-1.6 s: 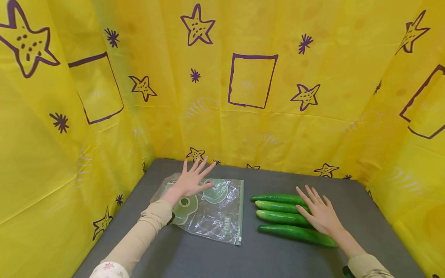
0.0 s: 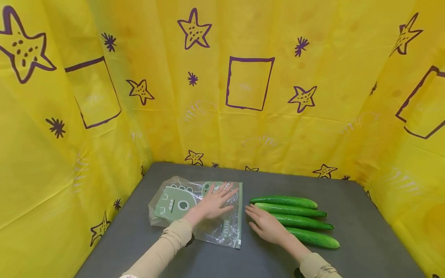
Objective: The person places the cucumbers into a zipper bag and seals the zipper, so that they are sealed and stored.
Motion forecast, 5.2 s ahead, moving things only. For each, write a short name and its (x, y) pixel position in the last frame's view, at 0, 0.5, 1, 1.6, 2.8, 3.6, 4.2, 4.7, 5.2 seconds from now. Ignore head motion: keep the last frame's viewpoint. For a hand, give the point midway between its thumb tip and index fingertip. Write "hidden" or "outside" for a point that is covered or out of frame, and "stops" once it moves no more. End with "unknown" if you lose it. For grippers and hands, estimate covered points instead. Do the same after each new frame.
left hand: (233, 199) (235, 207) (235, 212) (235, 214) (224, 208) (217, 198) (219, 197) (220, 198) (222, 200)
right hand: (246, 219) (242, 225) (239, 225) (238, 223) (237, 224) (237, 224) (237, 224) (237, 224) (241, 220)

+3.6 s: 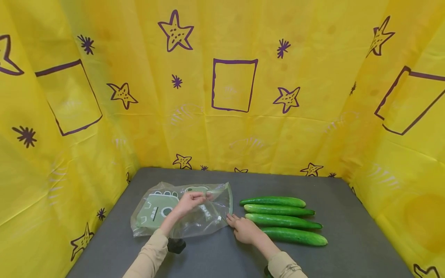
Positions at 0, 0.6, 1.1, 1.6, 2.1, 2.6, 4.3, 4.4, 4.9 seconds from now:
right hand: (227, 227) (227, 227) (227, 227) (230, 223) (242, 220) (276, 211) unknown

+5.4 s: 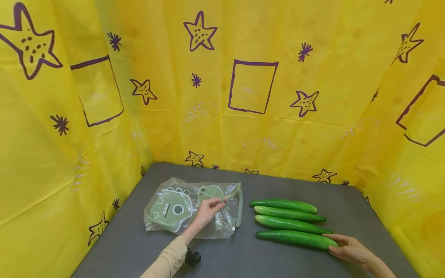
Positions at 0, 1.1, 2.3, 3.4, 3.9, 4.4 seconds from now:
green cucumber: (298, 239) (301, 219) (301, 199) (278, 214) (272, 216) (264, 219)
right hand: (325, 247) (331, 231) (331, 213) (303, 220) (296, 220) (288, 222)

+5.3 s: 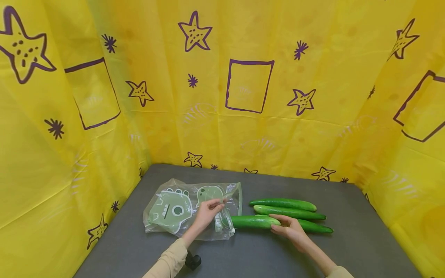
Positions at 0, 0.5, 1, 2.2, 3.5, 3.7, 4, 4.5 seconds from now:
green cucumber: (243, 222) (233, 222) (227, 220) (219, 219) (199, 222) stops
right hand: (269, 223) (256, 224) (250, 222) (241, 219) (224, 227) stops

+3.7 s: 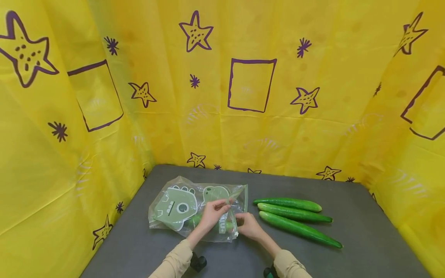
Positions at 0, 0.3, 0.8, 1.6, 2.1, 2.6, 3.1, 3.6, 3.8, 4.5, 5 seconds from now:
right hand: (226, 229) (225, 228) (226, 228) (235, 227) (252, 230) (270, 234) (296, 231) (321, 227) (328, 227) (326, 240) (318, 236)

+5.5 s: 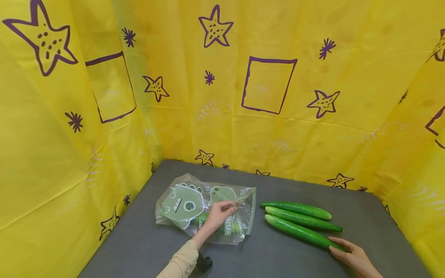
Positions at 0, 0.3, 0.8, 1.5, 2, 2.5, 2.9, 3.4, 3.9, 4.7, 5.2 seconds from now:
green cucumber: (307, 236) (307, 235) (307, 235) (312, 223) (315, 216) (310, 216) (303, 220) (288, 225) (274, 225) (255, 222) (243, 219)
right hand: (325, 245) (325, 244) (327, 243) (333, 232) (337, 226) (334, 226) (324, 230) (311, 232) (298, 232) (278, 227) (265, 223)

